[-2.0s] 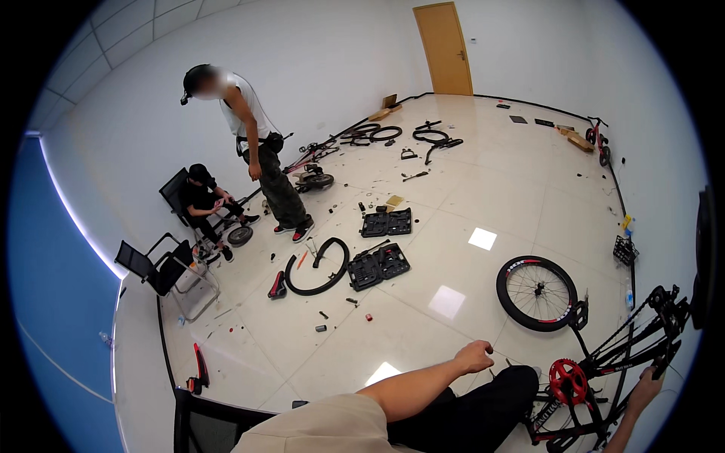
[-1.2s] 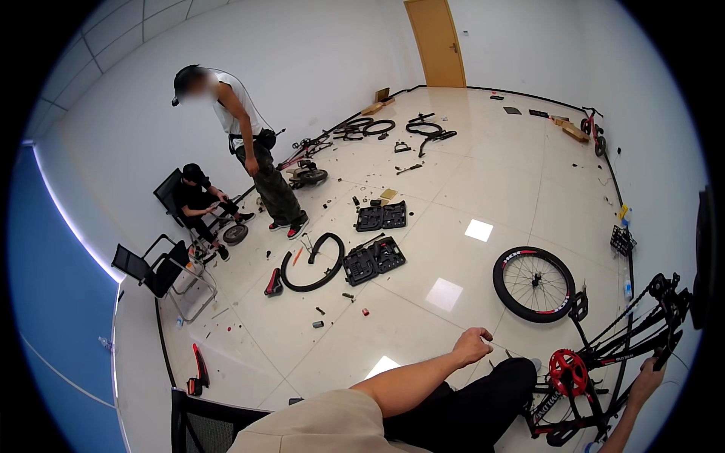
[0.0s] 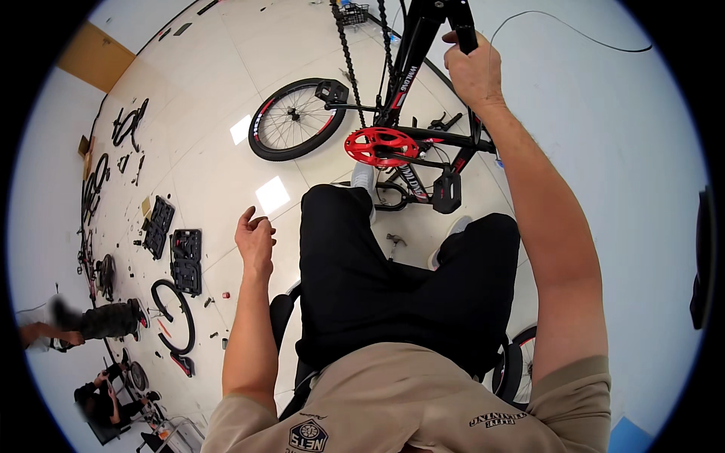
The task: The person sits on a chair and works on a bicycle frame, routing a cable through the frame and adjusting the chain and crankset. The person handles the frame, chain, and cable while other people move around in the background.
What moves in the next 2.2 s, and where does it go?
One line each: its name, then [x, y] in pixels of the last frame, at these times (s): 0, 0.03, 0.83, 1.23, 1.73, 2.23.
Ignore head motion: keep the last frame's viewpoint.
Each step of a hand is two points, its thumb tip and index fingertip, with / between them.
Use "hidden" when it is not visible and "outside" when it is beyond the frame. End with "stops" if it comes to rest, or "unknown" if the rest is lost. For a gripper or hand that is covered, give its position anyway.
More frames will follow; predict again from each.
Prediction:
black and red bicycle frame: [399, 96] [400, 95] [408, 96] [419, 97] [423, 96] [411, 99]
left hand: [266, 224]/[255, 210] [266, 224]/[255, 210] [316, 203]/[309, 184] [359, 209]/[359, 195] [316, 196]/[313, 184] [324, 200]/[322, 189]
right hand: [454, 49]/[448, 42] [455, 49]/[448, 42] [462, 53]/[457, 46] [477, 55]/[471, 49] [481, 51]/[475, 46] [470, 56]/[465, 52]

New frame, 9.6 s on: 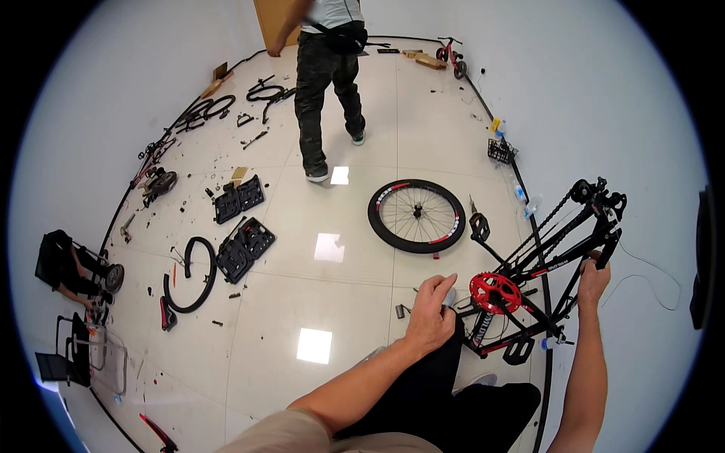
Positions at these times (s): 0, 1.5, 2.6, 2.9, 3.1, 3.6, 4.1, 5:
left hand: [446, 306]/[454, 275] [447, 301]/[452, 271] [447, 282]/[449, 250] [534, 191]/[535, 158] [578, 172]/[569, 149] [609, 209]/[591, 193] [608, 208]/[592, 200] [594, 188]/[583, 199]
right hand: [591, 259]/[590, 253] [585, 261]/[582, 255] [578, 260]/[576, 254] [569, 258]/[575, 247] [568, 255]/[574, 245] [564, 256]/[570, 244] [576, 259]/[577, 254] [578, 260]/[577, 256]

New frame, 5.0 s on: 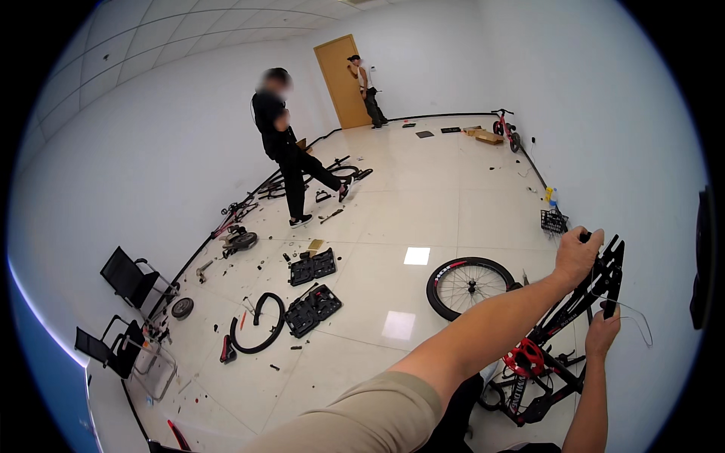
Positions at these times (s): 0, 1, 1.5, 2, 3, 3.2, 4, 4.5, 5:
left hand: [599, 232]/[593, 246] [603, 236]/[594, 253] [590, 230]/[590, 251] [582, 230]/[586, 249] [579, 233]/[585, 253] [580, 232]/[586, 253] [586, 232]/[588, 255] [601, 236]/[587, 259] [613, 246]/[592, 249]

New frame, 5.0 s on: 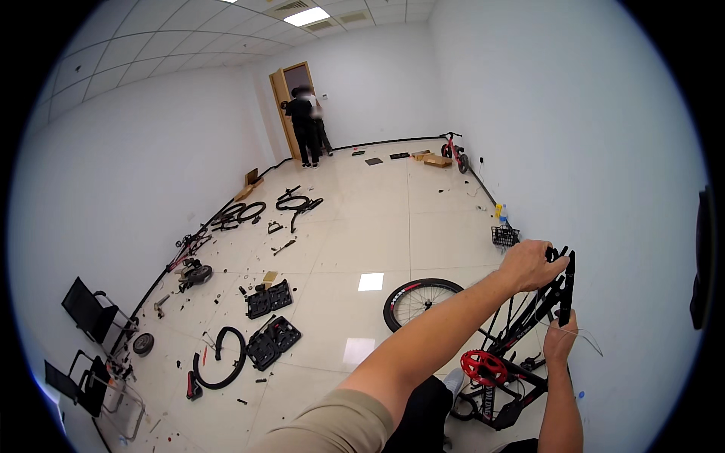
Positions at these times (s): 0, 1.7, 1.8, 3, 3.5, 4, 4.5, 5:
left hand: [563, 260]/[543, 264] [569, 272]/[550, 260] [569, 272]/[550, 259] [519, 230]/[527, 254] [507, 248]/[510, 250] [503, 270]/[517, 278] [512, 271]/[514, 287] [563, 254]/[552, 236]

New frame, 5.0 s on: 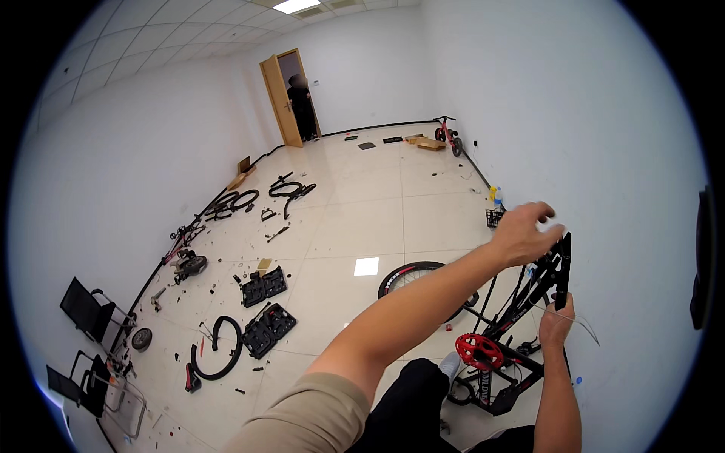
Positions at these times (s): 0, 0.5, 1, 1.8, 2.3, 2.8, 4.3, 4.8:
left hand: [559, 234]/[546, 215] [557, 236]/[539, 241] [542, 230]/[536, 245] [546, 234]/[534, 246] [560, 247]/[544, 244] [564, 240]/[551, 234] stops

